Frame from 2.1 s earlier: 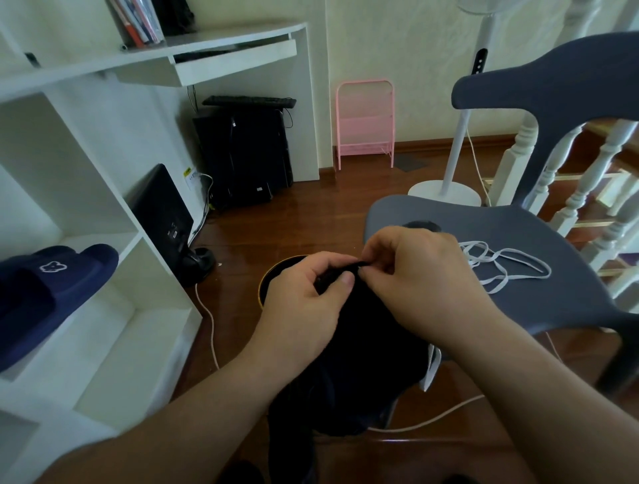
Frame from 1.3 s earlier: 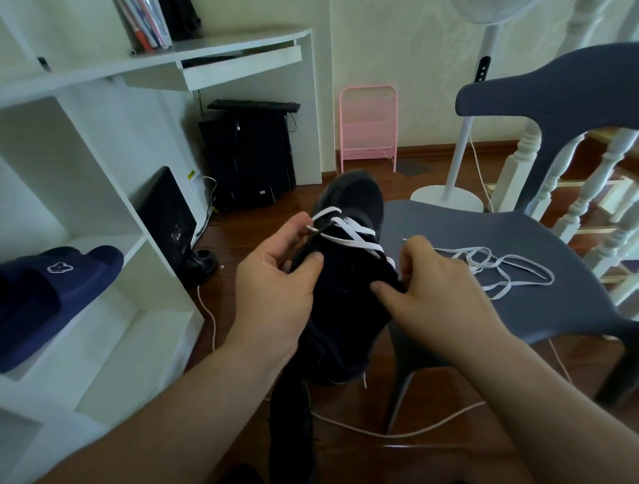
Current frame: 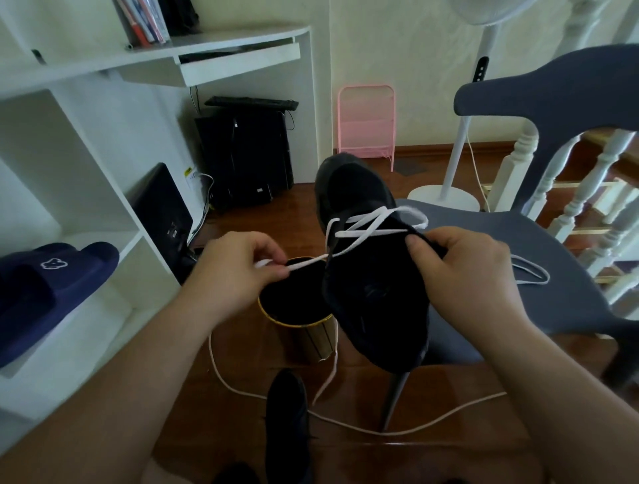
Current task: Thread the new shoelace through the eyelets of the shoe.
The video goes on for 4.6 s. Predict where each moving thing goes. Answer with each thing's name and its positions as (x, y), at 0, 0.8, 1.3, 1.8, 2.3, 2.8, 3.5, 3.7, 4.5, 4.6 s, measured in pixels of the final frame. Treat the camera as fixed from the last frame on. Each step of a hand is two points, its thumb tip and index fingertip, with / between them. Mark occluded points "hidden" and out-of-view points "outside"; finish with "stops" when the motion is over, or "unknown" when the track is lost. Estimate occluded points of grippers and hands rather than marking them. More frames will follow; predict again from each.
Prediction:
black sneaker: (371, 264) (377, 257) (383, 287) (383, 302) (384, 311) (366, 290) (367, 294) (366, 299) (344, 322) (349, 324)
white shoelace: (361, 228) (364, 227) (358, 241) (366, 236) (353, 243) (356, 232) (356, 237) (351, 243) (335, 261) (337, 261)
left hand: (288, 269)/(283, 265) (286, 242)/(281, 245) (376, 308)/(371, 282) (361, 265)/(360, 254) (364, 291)/(372, 273) (330, 255)/(344, 244) (347, 263)/(355, 260) (347, 264)/(349, 248) (312, 222)/(324, 229) (328, 235)/(340, 242)
right hand: (410, 234)/(411, 260) (415, 231)/(415, 251) (400, 238)/(406, 240) (405, 242)/(399, 248) (402, 270)/(381, 258) (406, 261)/(383, 251) (402, 262)/(386, 249) (394, 265)/(380, 258) (375, 290)/(362, 259) (376, 288)/(364, 242)

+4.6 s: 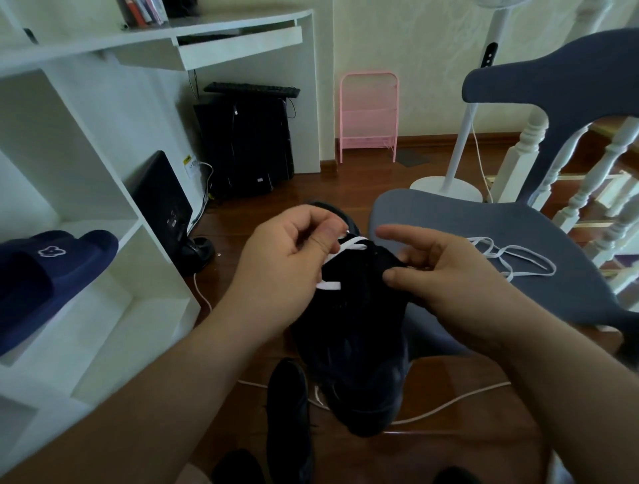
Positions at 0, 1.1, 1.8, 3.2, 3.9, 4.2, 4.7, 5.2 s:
black sneaker: (354, 314) (366, 329) (374, 326) (344, 243) (325, 231) (327, 246) (337, 247) (342, 278)
white shoelace: (343, 250) (349, 273) (362, 273) (349, 202) (335, 198) (344, 216) (351, 215) (377, 236)
left hand: (334, 222)/(347, 230) (367, 271)/(357, 277) (389, 275)/(368, 267) (298, 215)/(310, 235) (276, 206)/(284, 226) (290, 217)/(295, 226) (290, 229)/(303, 224) (308, 235)/(321, 235)
right hand: (383, 278)/(371, 231) (375, 265)/(372, 260) (382, 260)/(377, 264) (445, 214)/(438, 212) (423, 249)/(425, 269) (393, 257)/(392, 246) (419, 250)/(425, 269) (441, 209)/(429, 218)

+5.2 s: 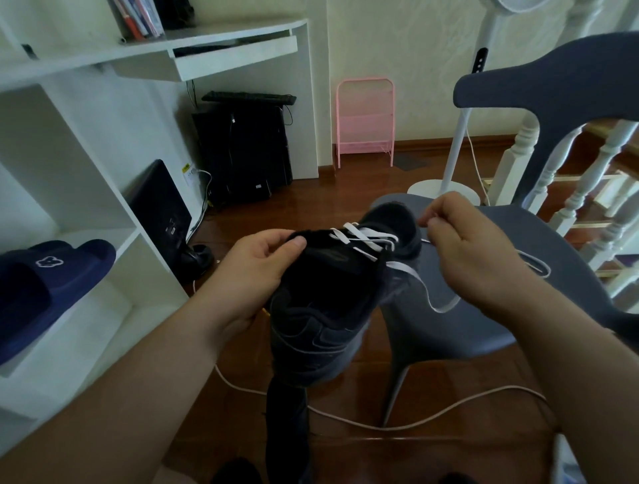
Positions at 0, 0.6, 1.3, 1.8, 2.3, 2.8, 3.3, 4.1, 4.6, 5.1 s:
black sneaker: (334, 284) (361, 316) (373, 315) (371, 316) (376, 317) (379, 333) (378, 328) (371, 241) (363, 239) (368, 225)
white shoelace: (367, 242) (387, 265) (404, 269) (399, 264) (409, 268) (360, 271) (367, 244) (372, 214) (369, 212) (369, 205)
left hand: (300, 242)/(313, 242) (325, 269)/(345, 270) (333, 278)/(355, 276) (334, 273)/(346, 274) (339, 271)/(359, 266) (348, 273)/(356, 267) (353, 281)/(349, 257) (340, 266)/(340, 247) (299, 243)/(310, 242) (318, 252)/(330, 258)
right hand: (430, 215)/(418, 223) (384, 238)/(380, 240) (393, 226)/(392, 234) (384, 236)/(383, 239) (396, 228)/(398, 236) (363, 263)/(370, 275) (352, 259)/(351, 246) (409, 236)/(415, 266) (413, 246)/(407, 254) (418, 234)/(410, 233)

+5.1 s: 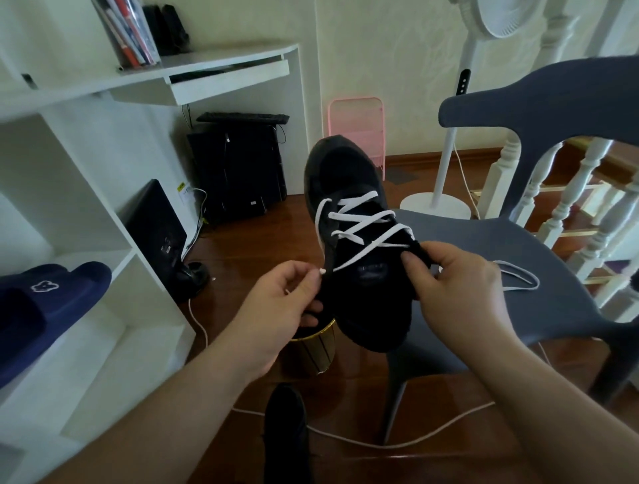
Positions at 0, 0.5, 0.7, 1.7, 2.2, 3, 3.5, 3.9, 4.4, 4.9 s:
black sneaker: (361, 245) (382, 247) (377, 247) (371, 243) (350, 247) (392, 310) (365, 341) (384, 323) (380, 340) (366, 353)
white shoelace: (361, 226) (371, 222) (370, 222) (363, 220) (347, 234) (394, 285) (359, 321) (380, 284) (366, 312) (350, 330)
left hand: (313, 272)/(325, 277) (298, 265)/(294, 292) (303, 268)/(301, 299) (291, 272)/(310, 296) (316, 262)/(327, 255) (331, 300)/(341, 309) (359, 286)/(368, 292) (312, 269)/(324, 265) (331, 290)/(351, 280) (352, 306)/(350, 269)
right hand: (409, 252)/(402, 252) (438, 244)/(438, 241) (427, 247)/(415, 219) (422, 244)/(423, 211) (402, 269)/(392, 243) (418, 256)/(418, 244) (369, 297)/(337, 257) (403, 272)/(392, 267) (380, 291)/(367, 244) (362, 297)/(350, 298)

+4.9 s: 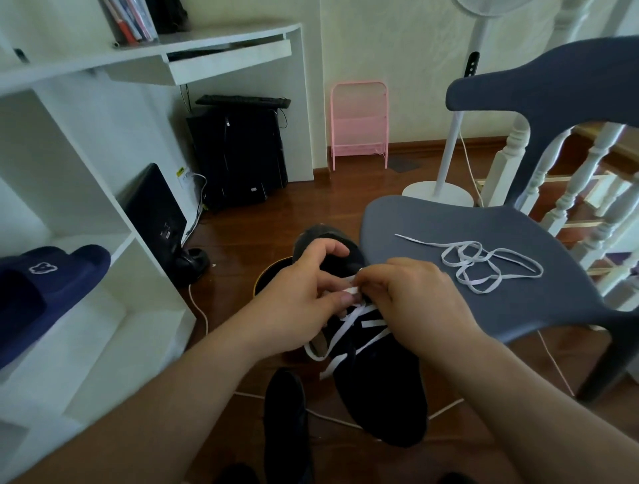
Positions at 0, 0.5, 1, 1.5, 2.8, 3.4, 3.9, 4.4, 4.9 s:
black sneaker: (367, 337) (387, 314) (371, 317) (385, 330) (362, 322) (368, 304) (366, 274) (365, 268) (345, 280)
white shoelace: (351, 314) (371, 279) (351, 297) (365, 297) (362, 308) (369, 285) (363, 261) (364, 248) (349, 258)
left hand: (354, 290)/(353, 252) (282, 257)/(290, 218) (334, 247)/(331, 284) (330, 252)/(338, 273) (365, 259)/(355, 268) (350, 269)/(356, 262) (352, 287)/(331, 287) (333, 256)/(324, 265) (315, 255)/(309, 262)
right hand: (364, 282)/(352, 282) (398, 262)/(388, 264) (375, 269)/(371, 261) (385, 269)/(385, 277) (369, 269)/(362, 271) (385, 262)/(380, 258) (393, 245)/(390, 241) (413, 234)/(405, 238) (384, 263)/(392, 272)

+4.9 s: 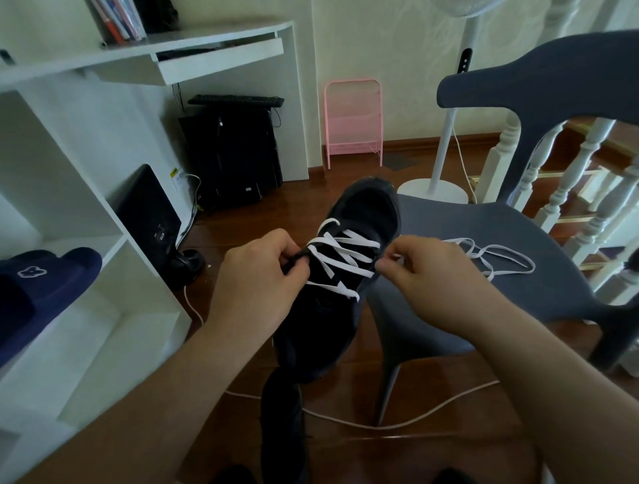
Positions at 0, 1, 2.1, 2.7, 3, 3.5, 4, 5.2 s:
black sneaker: (335, 279) (326, 273) (314, 268) (323, 286) (324, 287) (353, 314) (374, 308) (385, 306)
white shoelace: (339, 257) (330, 248) (323, 244) (333, 241) (337, 233) (362, 269) stops
left hand: (305, 255)/(299, 262) (293, 248)/(288, 256) (282, 242)/(276, 251) (291, 238)/(303, 240) (295, 233)/(317, 242) (326, 258)/(334, 267) (344, 272)/(348, 273) (355, 281)/(356, 278)
right hand: (375, 262)/(383, 270) (376, 253)/(381, 263) (404, 280)/(403, 268) (389, 248)/(390, 258) (415, 199)/(404, 201) (379, 231)/(358, 209) (372, 249)/(367, 264) (364, 249)/(373, 230)

